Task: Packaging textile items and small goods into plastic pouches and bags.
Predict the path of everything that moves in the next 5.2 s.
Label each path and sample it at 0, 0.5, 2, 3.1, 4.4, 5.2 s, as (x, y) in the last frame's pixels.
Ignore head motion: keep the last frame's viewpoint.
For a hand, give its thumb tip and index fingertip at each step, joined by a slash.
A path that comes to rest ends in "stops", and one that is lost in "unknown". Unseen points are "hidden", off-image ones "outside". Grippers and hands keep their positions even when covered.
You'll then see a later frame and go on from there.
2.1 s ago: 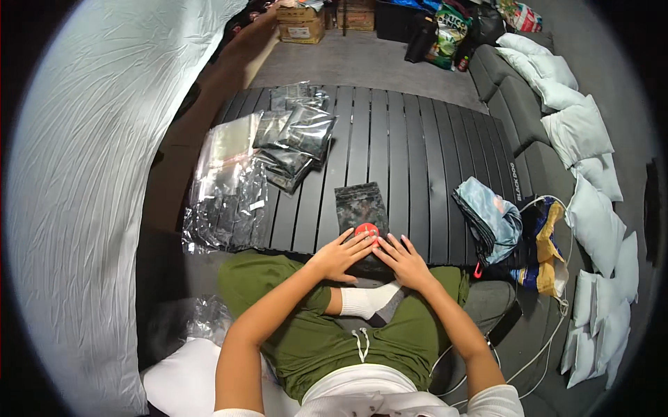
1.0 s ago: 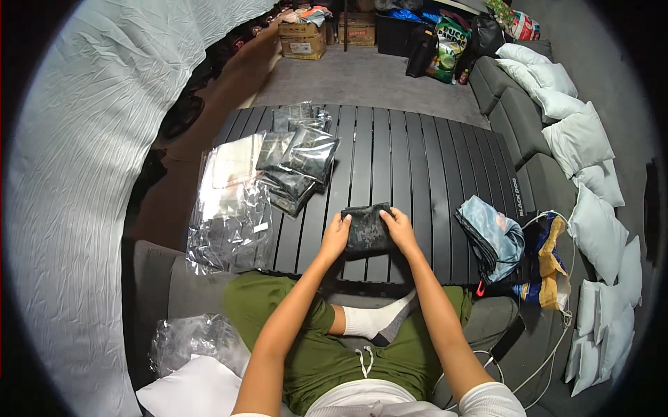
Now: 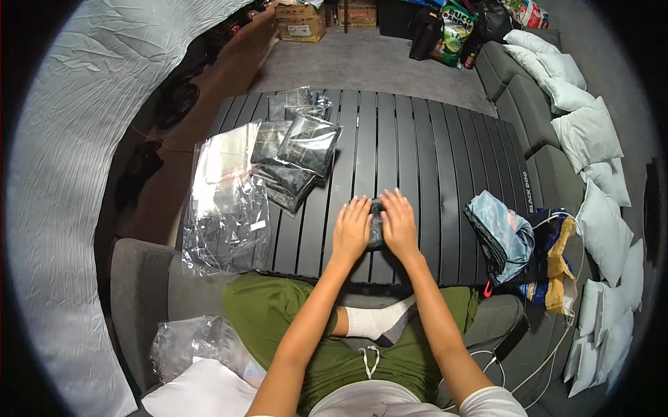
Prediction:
clear plastic pouch: hidden hidden hidden hidden (255, 249) (231, 243)
left hand: (368, 216)/(367, 202) (344, 224)/(340, 206) (224, 226)/(217, 212) (236, 213)/(227, 198) (204, 241)/(206, 242) (217, 222)/(203, 204)
right hand: (390, 214)/(390, 198) (378, 222)/(378, 200) (260, 279)/(268, 268) (250, 285)/(247, 264) (303, 229)/(297, 224) (248, 246)/(228, 236)

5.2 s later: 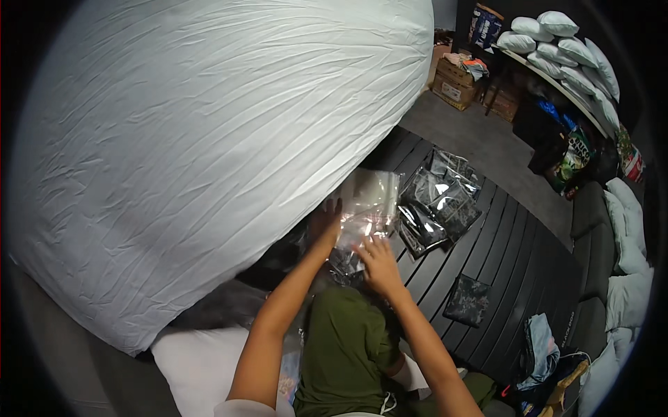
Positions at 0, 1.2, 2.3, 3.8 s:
clear plastic pouch: (355, 250) (378, 290) (450, 374) (460, 325)
left hand: (342, 223)/(340, 200) (375, 249)/(372, 232) (448, 324)/(443, 336) (415, 310)/(434, 300)
right hand: (368, 262)/(357, 243) (413, 267)/(397, 257) (447, 350)/(452, 345) (449, 343)/(448, 337)

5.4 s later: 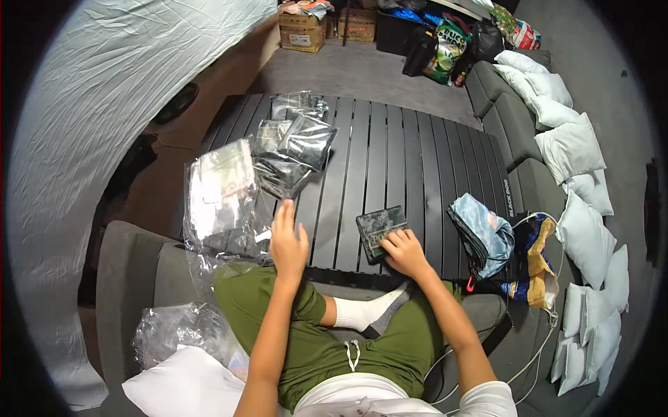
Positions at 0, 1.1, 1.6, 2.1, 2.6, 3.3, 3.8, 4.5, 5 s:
dark camouflage POLICE cloth: (383, 231) (383, 231) (382, 231) (380, 232) (380, 232) (380, 229) (379, 230) (403, 258) (411, 262)
clear plastic pouch: (295, 208) (367, 282) (363, 282) (363, 282) (363, 282) (363, 282) (363, 282) (345, 250) (344, 238)
left hand: (297, 225)/(290, 202) (363, 246)/(354, 259) (372, 251)/(368, 232) (373, 256)/(357, 226) (374, 262)/(375, 248) (376, 251)/(372, 247) (376, 262)/(375, 248) (335, 245)/(338, 232) (323, 231)/(322, 219)
right hand: (388, 254)/(386, 244) (417, 238)/(416, 249) (404, 248)/(412, 232) (386, 255)/(393, 231) (406, 262)/(397, 256) (398, 240)/(393, 239) (387, 237)/(382, 231) (417, 256)/(412, 253) (425, 262)/(419, 258)

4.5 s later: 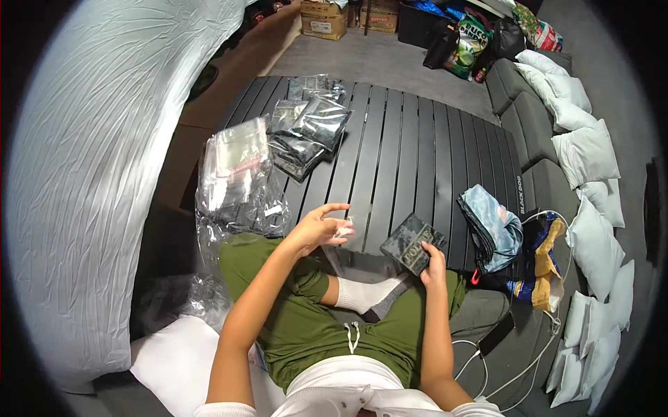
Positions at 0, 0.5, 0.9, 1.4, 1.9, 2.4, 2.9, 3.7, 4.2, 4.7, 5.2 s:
dark camouflage POLICE cloth: (412, 244) (420, 250) (417, 254) (414, 262) (391, 264) (396, 248) (389, 241) (392, 236) (377, 234) (368, 236) (375, 235)
clear plastic pouch: (350, 221) (349, 208) (358, 210) (351, 214) (354, 215) (366, 217) (367, 215) (386, 218) (356, 223) (362, 228) (373, 237)
left hand: (344, 221)/(348, 209) (333, 206)/(333, 195) (344, 228)/(355, 220) (360, 236)/(360, 227) (359, 234)/(366, 220) (367, 245)/(380, 225) (368, 248)/(383, 223) stops
right hand: (426, 243)/(421, 240) (434, 251)/(428, 246) (431, 255)/(424, 249) (427, 263)/(420, 258) (407, 261)/(399, 257) (412, 245)/(399, 239) (402, 243)/(387, 232) (405, 246)/(394, 230) (382, 245)/(377, 227) (384, 241)/(373, 234) (390, 245)/(377, 240)

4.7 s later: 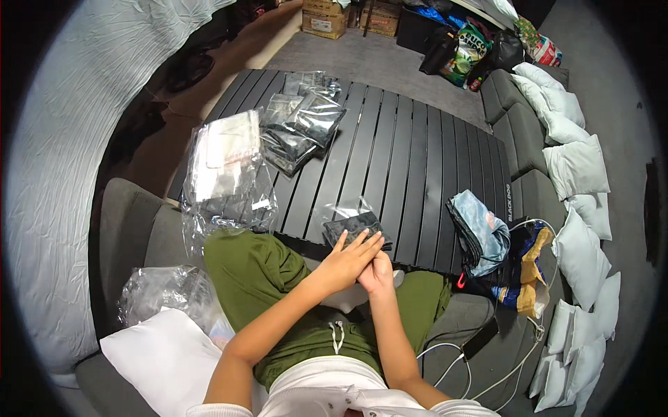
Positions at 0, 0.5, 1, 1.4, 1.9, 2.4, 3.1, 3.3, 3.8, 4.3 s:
dark camouflage POLICE cloth: (355, 236) (362, 235) (356, 242) (358, 241) (352, 250) (371, 273) (362, 298) (350, 287) (359, 302) (363, 304)
clear plastic pouch: (352, 226) (361, 235) (355, 241) (358, 244) (354, 259) (374, 267) (363, 291) (352, 281) (361, 296) (365, 297)
right hand: (371, 241)/(361, 234) (377, 245)/(364, 240) (363, 263)/(360, 243) (365, 260)/(363, 251) (406, 270)/(412, 252) (393, 265)/(384, 250) (402, 274)/(389, 264) (396, 276)/(401, 265) (370, 276)/(373, 272) (386, 264)/(386, 263)

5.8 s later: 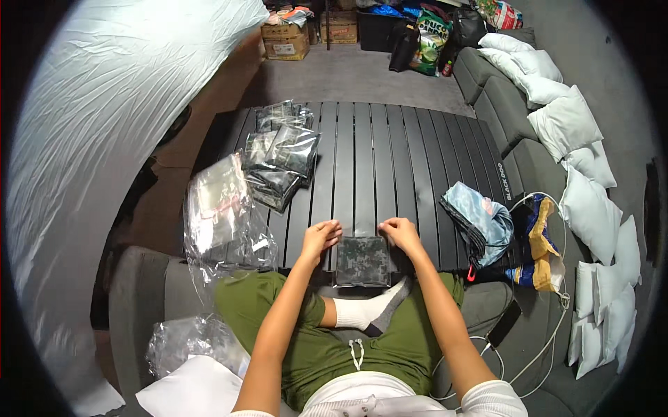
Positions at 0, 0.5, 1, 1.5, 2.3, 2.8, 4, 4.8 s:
dark camouflage POLICE cloth: (363, 261) (364, 258) (362, 258) (362, 256) (363, 257) (360, 257) (359, 255) (351, 250)
left hand: (335, 222)/(338, 223) (335, 224)/(336, 226) (334, 223)/(334, 224) (333, 224)/(335, 225) (332, 233)/(332, 231) (332, 237)/(332, 234) (339, 243)/(330, 225) (369, 262)/(373, 246)
right hand: (381, 223)/(382, 228) (386, 219)/(384, 221) (389, 222)/(386, 220) (390, 224)/(387, 222) (394, 230)/(390, 228) (395, 240)/(392, 236) (388, 252)/(391, 234) (386, 247)/(387, 242)

